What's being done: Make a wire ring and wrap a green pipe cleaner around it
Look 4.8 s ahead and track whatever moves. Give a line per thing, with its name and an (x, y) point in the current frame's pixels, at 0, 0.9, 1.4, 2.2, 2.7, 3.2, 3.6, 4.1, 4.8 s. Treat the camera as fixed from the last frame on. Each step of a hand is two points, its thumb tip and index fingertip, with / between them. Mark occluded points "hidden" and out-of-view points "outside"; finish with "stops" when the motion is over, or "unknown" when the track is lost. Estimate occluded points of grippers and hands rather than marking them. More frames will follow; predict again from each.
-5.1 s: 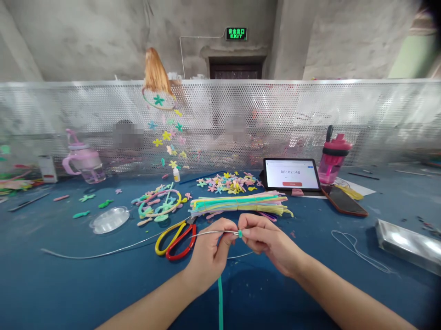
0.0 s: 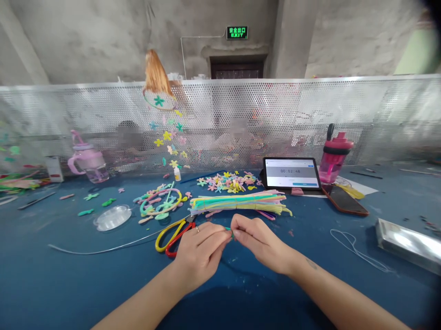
thin silver wire ring: (220, 232) hidden hidden (218, 228) (209, 230) (213, 233) (220, 238) (223, 216) (217, 232)
green pipe cleaner: (228, 230) (231, 246) (230, 248) (231, 244) (225, 230) (217, 223) (230, 219) (186, 246) (187, 264)
left hand: (225, 239)/(233, 238) (223, 245)/(233, 241) (223, 241)/(232, 238) (229, 232)/(232, 246) (221, 224)/(225, 232) (202, 236)/(199, 240) (223, 236)/(221, 249) (218, 262)/(222, 262) (231, 263)/(231, 251)
right hand: (235, 231)/(241, 241) (236, 232)/(243, 242) (232, 238)/(239, 245) (236, 226)/(244, 239) (227, 237)/(239, 250) (229, 244)/(239, 254) (230, 248)/(235, 258) (239, 221)/(244, 231) (232, 242)/(242, 253)

